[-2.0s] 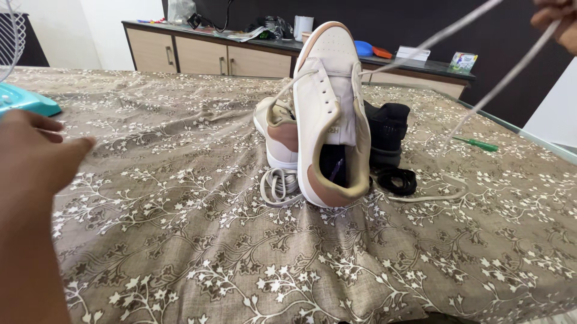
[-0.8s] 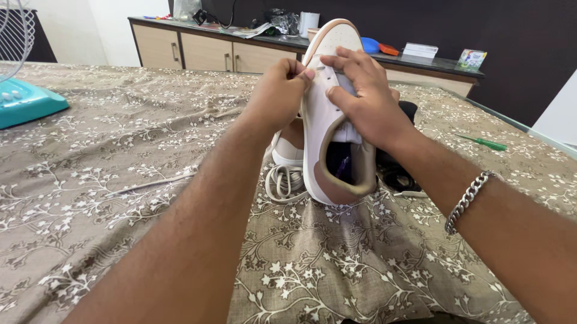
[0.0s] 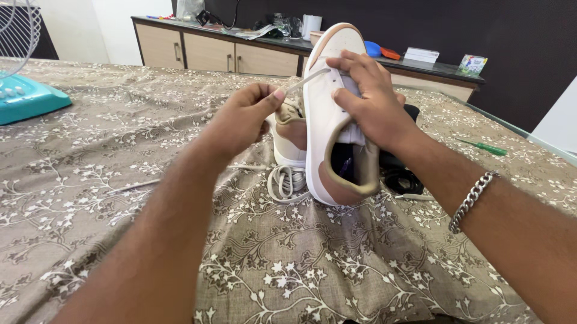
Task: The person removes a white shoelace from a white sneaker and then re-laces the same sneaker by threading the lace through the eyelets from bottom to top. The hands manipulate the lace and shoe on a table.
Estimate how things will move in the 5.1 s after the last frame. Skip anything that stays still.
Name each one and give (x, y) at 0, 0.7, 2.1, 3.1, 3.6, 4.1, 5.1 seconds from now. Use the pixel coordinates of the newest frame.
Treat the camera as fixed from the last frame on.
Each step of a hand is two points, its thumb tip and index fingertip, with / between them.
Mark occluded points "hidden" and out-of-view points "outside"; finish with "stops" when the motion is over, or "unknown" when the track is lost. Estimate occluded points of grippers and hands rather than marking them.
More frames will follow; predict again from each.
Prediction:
long white shoelace: (293, 87) (304, 82) (311, 77) hidden hidden (313, 74) (320, 73)
left hand: (278, 92)/(280, 105) (143, 185)/(127, 185) (303, 76)/(301, 91) unknown
right hand: (337, 98)/(331, 65) (337, 97)/(331, 65) (339, 86)/(349, 54) unknown

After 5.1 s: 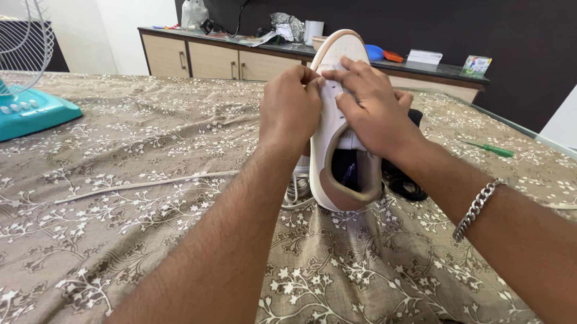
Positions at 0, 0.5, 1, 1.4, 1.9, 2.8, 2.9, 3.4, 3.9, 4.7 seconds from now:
long white shoelace: (321, 79) (316, 81) (304, 81) (322, 81) (388, 77) (415, 112) (405, 134) (364, 134) (410, 112) (345, 88)
left hand: (318, 80)/(316, 85) (306, 82)/(305, 85) (283, 87)/(294, 90) (264, 77)/(256, 86) (286, 89)/(267, 77) (317, 117)/(328, 136) (294, 118)/(309, 133) (324, 89)/(316, 75) (358, 84)/(332, 48) (324, 84)/(303, 68)
right hand: (342, 99)/(328, 72) (341, 96)/(327, 73) (340, 93)/(333, 68) (383, 96)/(383, 100) (398, 92)/(394, 112) (509, 42)/(487, 55) (498, 60)/(478, 72) (428, 74)/(426, 71) (392, 61)/(378, 63) (343, 85)/(342, 80)

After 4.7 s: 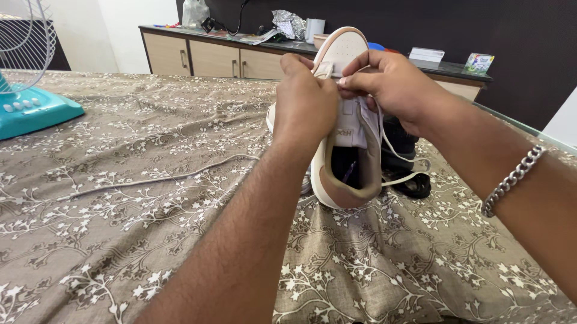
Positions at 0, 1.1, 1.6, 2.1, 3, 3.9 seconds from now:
long white shoelace: (347, 86) (329, 84) (313, 90) (312, 115) (315, 110) (297, 115)
left hand: (326, 81)/(305, 65) (323, 85)/(305, 68) (291, 98)/(281, 101) (287, 114)/(284, 114) (314, 117)/(310, 121) (261, 93)/(273, 104)
right hand: (345, 82)/(344, 77) (338, 85)/(343, 77) (337, 92)/(335, 80) (340, 98)/(336, 87) (328, 93)/(331, 80) (328, 97)/(329, 85)

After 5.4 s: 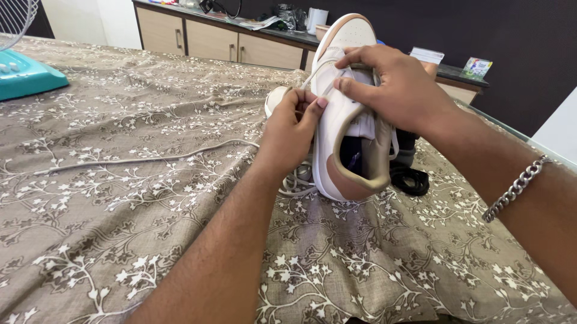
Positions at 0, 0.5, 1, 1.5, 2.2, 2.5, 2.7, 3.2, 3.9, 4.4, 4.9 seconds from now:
long white shoelace: (320, 95) (287, 76) (317, 103) (311, 80) (291, 104) (318, 97) (320, 97) (311, 92) (302, 81) (289, 72) (264, 82)
left hand: (323, 99)/(321, 104) (262, 74)/(288, 71) (308, 86)/(306, 100) (300, 80)/(311, 85) (243, 70)/(256, 88) (313, 97)/(302, 95) (323, 102)/(312, 100) (304, 94)/(307, 104) (324, 99)/(303, 109) (257, 75)/(274, 75) (196, 79)/(226, 82)

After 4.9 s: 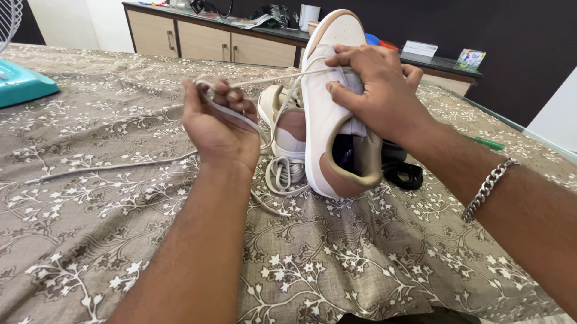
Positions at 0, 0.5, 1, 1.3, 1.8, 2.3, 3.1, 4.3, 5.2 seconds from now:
long white shoelace: (252, 83) (309, 101) (302, 114) (303, 134) (304, 150) (280, 123) (274, 151) (328, 105) (355, 109)
left hand: (183, 81)/(213, 84) (308, 107)/(307, 120) (298, 113)/(301, 132) (303, 134)/(302, 150) (308, 153)/(294, 172) (282, 123)/(271, 151) (268, 154)/(267, 148) (248, 33)/(264, 40) (384, 57)/(381, 33)
right hand: (331, 95)/(331, 66) (332, 97)/(337, 67) (332, 95)/(337, 69) (332, 95)/(337, 69) (334, 94)/(337, 69) (333, 96)/(338, 70) (334, 95)/(336, 69) (433, 133)/(421, 141) (394, 35)/(400, 32)

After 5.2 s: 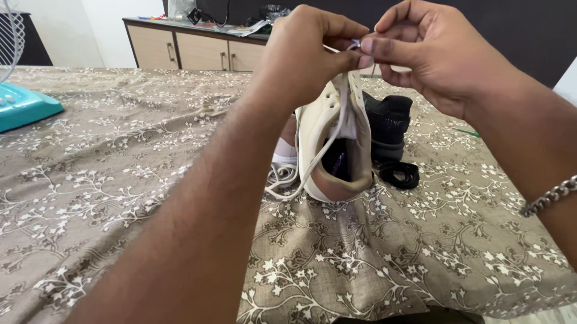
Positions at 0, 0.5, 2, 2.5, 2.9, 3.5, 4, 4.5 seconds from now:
long white shoelace: (341, 112) (342, 72) (356, 75) (353, 76) (362, 77) (348, 79) (345, 78) (350, 78)
left hand: (365, 62)/(361, 39) (340, 76)/(341, 62) (347, 81)/(339, 42) (343, 86)/(344, 53) (341, 88)/(307, 48) (339, 91)/(299, 58) (332, 129)/(276, 78) (329, 123)/(280, 87)
right hand: (373, 40)/(379, 36) (350, 88)/(367, 86) (367, 79)/(361, 74) (366, 80)/(366, 80) (393, 87)/(379, 97) (410, 90)/(407, 89) (372, 84)/(370, 87) (383, 97)/(379, 96)

